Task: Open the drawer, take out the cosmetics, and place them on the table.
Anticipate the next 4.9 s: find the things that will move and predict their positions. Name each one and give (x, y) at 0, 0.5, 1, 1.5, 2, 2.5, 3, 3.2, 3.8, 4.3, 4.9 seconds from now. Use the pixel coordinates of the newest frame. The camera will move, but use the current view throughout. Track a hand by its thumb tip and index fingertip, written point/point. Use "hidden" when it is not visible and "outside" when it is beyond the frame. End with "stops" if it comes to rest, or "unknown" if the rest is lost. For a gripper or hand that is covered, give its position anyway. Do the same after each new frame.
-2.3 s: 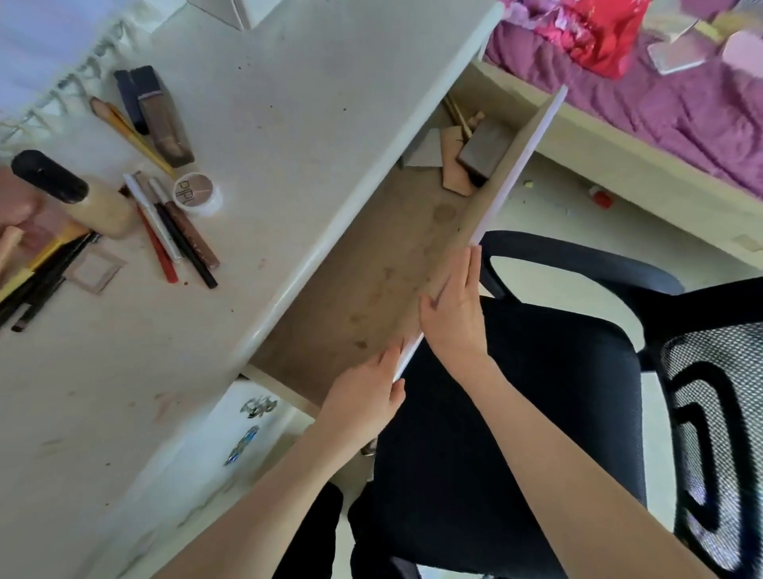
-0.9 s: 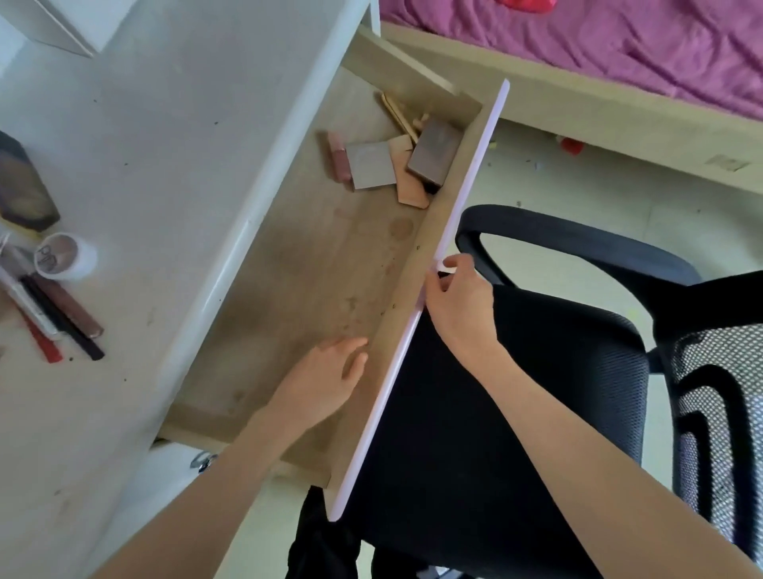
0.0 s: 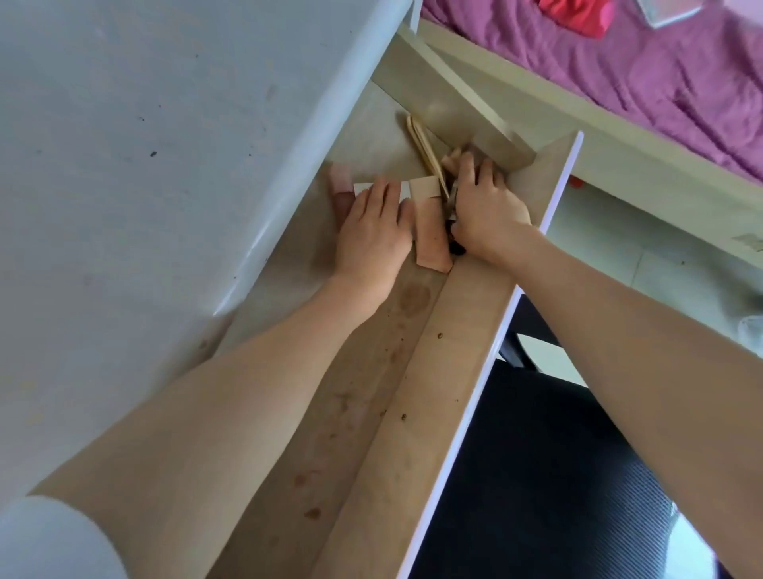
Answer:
square silver compact: (379, 191) (351, 187) (296, 180) (8, 171) outside outside stops
dark grey makeup palette: (472, 167) (478, 195) (457, 214) (109, 176) outside stops
pink lip gloss tube: (342, 189) (342, 189) (342, 189) (342, 189) (342, 189) (342, 189) (421, 311) (416, 322) (301, 312) outside outside
flat peach cosmetic tube: (430, 224) (430, 224) (430, 224) (430, 224) (430, 224) (430, 224) (426, 220) (422, 223) (408, 228) (88, 255) (49, 248)
left hand: (385, 231)/(388, 225) (370, 219)/(385, 193) (239, 180)/(213, 130) outside outside (334, 318)/(359, 276) (391, 317)/(407, 279) (387, 335)/(394, 321) (295, 335)/(270, 302) outside (255, 314)/(298, 260)
right hand: (457, 218)/(475, 149) (481, 210)/(481, 195) (484, 217)/(479, 189) (119, 192)/(102, 166) (27, 169)/(8, 116) (406, 278)/(400, 234) (430, 247)/(448, 228) (403, 249)/(454, 215) (399, 260)/(397, 253) (69, 279)/(88, 246) (412, 235)/(398, 228)

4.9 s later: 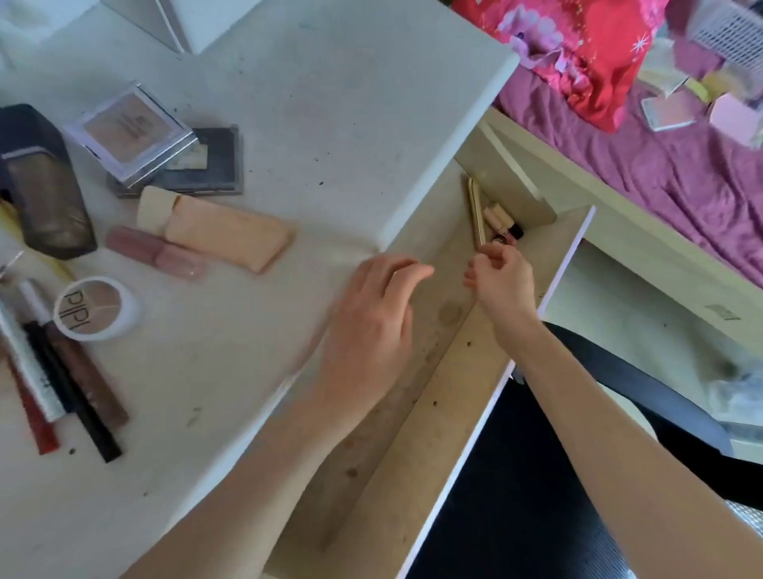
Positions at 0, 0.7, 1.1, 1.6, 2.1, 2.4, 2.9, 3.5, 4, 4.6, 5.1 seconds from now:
slim gold mascara tube: (476, 211) (476, 211) (481, 213) (467, 220) (435, 265) (431, 305) outside outside outside outside outside
bunch of small concealer tubes: (502, 227) (504, 223) (507, 216) (479, 248) (467, 286) (487, 321) (392, 534) (4, 509) outside outside outside
left hand: (390, 295)/(419, 266) (427, 277)/(441, 251) (453, 258)/(456, 238) (448, 252)/(450, 241) (446, 286)/(452, 283) (447, 323)/(445, 327) outside/(277, 578) outside outside outside outside/(105, 522)
right hand: (473, 263)/(465, 257) (481, 248)/(514, 234) (514, 231)/(521, 218) (461, 253)/(476, 259) (442, 283)/(449, 288) (461, 304)/(457, 311) (352, 511)/(347, 517) outside outside outside (249, 514)/(218, 504)

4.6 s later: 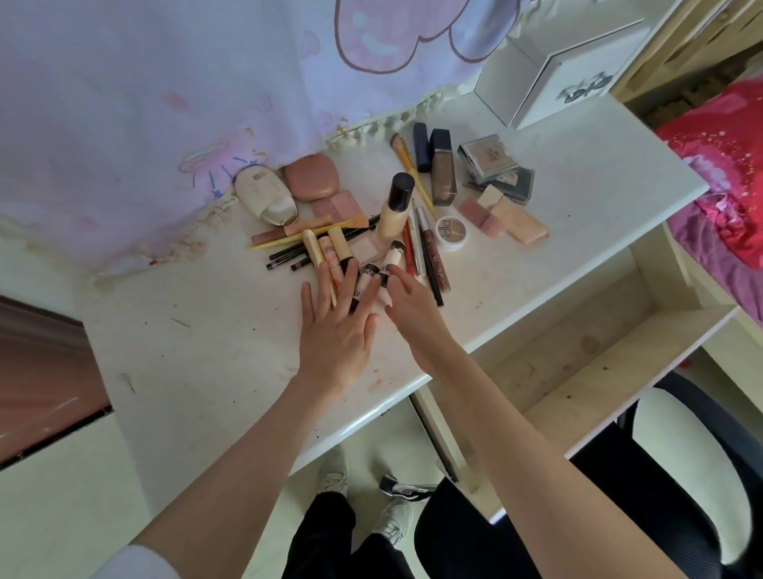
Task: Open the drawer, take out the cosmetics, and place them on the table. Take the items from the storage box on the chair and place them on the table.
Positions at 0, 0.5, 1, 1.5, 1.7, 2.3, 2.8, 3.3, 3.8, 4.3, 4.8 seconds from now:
wooden drawer with lilac front: (578, 364) (578, 364) (586, 365) (597, 365) (621, 374) (624, 366) (588, 314) (601, 317) (601, 317) hidden hidden
left hand: (370, 313)/(372, 278) (447, 364)/(450, 326) (556, 493)/(565, 445) (552, 477)/(564, 445) (560, 472)/(578, 436) (564, 434)/(566, 405) (507, 352)/(481, 298) (511, 336)/(492, 297) (291, 512)/(246, 367) unknown
right hand: (392, 278)/(382, 268) (516, 356)/(497, 346) (612, 438)/(591, 420) (599, 452)/(609, 419) (602, 446)/(616, 411) (580, 416)/(598, 385) (535, 337)/(545, 307) (545, 343)/(554, 310) (365, 457)/(359, 352) unknown

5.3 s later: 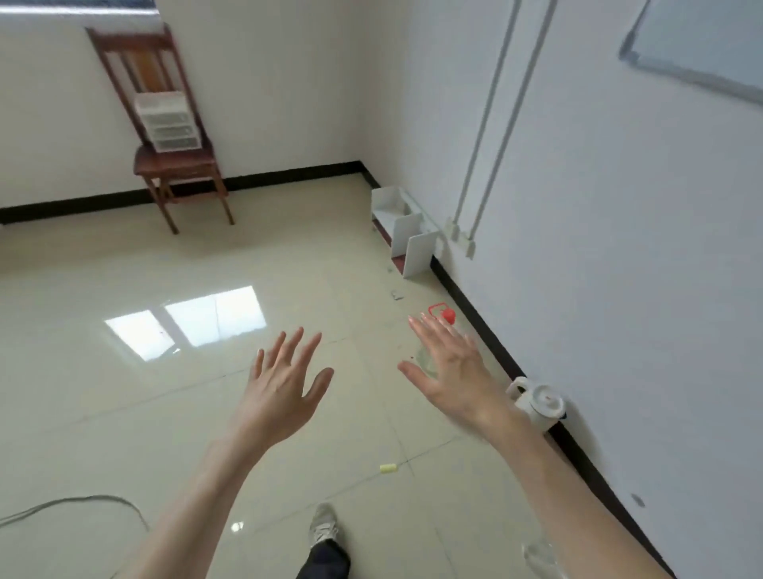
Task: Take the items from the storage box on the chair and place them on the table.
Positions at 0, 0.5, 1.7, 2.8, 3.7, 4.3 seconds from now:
left hand: (334, 364)/(316, 324) (151, 252)/(136, 229) (69, 106)/(60, 98) (108, 68)/(105, 67) (141, 110)/(155, 119) (142, 113)/(158, 124)
right hand: (399, 358)/(408, 310) (212, 234)/(215, 205) (100, 94)/(101, 82) (127, 66)/(131, 61) (162, 111)/(164, 107) (164, 111)/(165, 108)

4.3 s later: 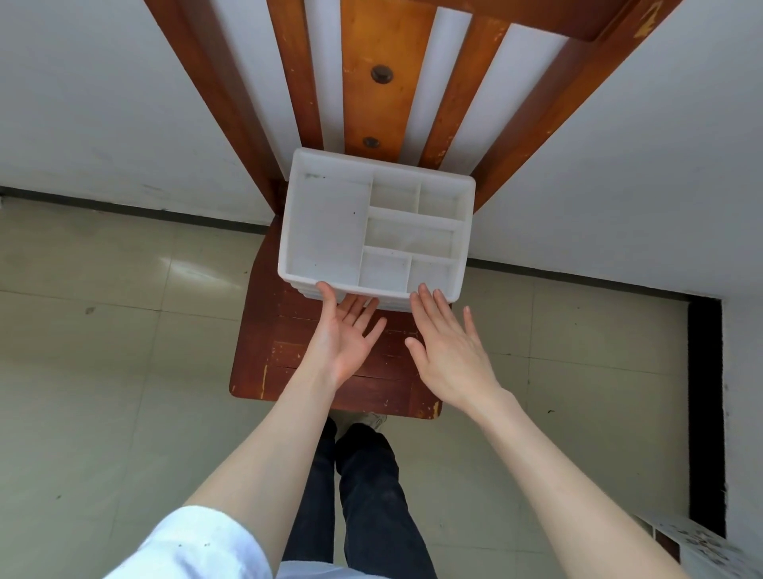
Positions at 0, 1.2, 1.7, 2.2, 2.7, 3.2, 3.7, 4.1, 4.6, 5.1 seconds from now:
clear plastic organizer drawer: (364, 300) (358, 339) (364, 346) (364, 346) (364, 346) (364, 346) (359, 346) (359, 322) (336, 338) (336, 338)
false eyelash tray: hidden (372, 323) (376, 324) (366, 333) (286, 335) (256, 323) (248, 326) (241, 283) (268, 286) (552, 434)
small pink square case: hidden hidden hidden hidden (369, 333) (359, 341) (457, 389) (468, 347) (450, 357) outside
left hand: (323, 279)/(362, 288) (337, 376)/(356, 371) (321, 337)/(326, 322) (330, 333)/(329, 332) (219, 329)/(240, 346) (202, 352)/(229, 346) (230, 374)/(251, 355) (239, 337)/(255, 322) (241, 325)/(262, 307) (506, 416)/(508, 407)
right hand: (409, 331)/(415, 286) (412, 332)/(417, 285) (431, 343)/(423, 313) (414, 344)/(416, 325) (389, 347)/(392, 316) (360, 350)/(371, 321) (456, 381)/(456, 370) (467, 342)/(448, 331) (451, 353)/(448, 340) outside

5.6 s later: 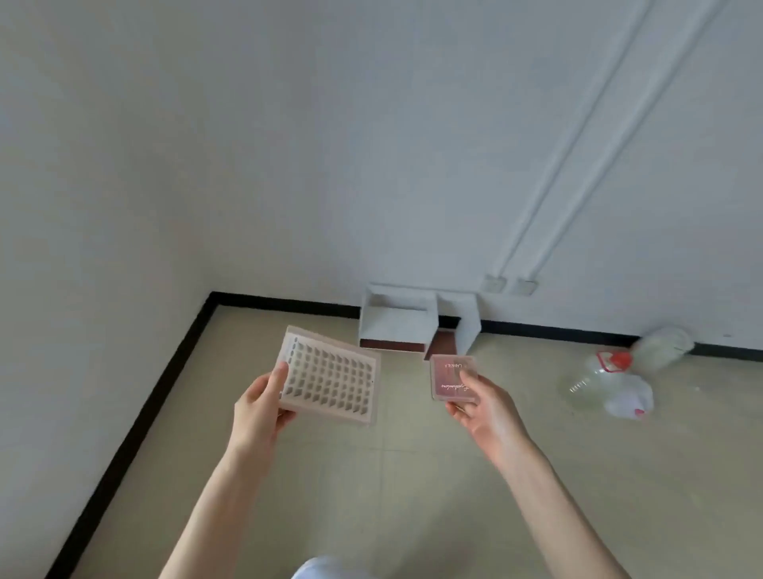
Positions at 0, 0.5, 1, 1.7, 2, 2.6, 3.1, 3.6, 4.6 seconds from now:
false eyelash tray: (329, 375) (699, 347) outside outside outside outside outside hidden hidden
small pink square case: (453, 377) outside outside outside outside outside hidden hidden hidden
left hand: (287, 364)/(300, 371) (630, 325)/(629, 333) outside outside outside outside outside outside outside
right hand: (455, 373)/(449, 371) outside outside outside outside outside unknown

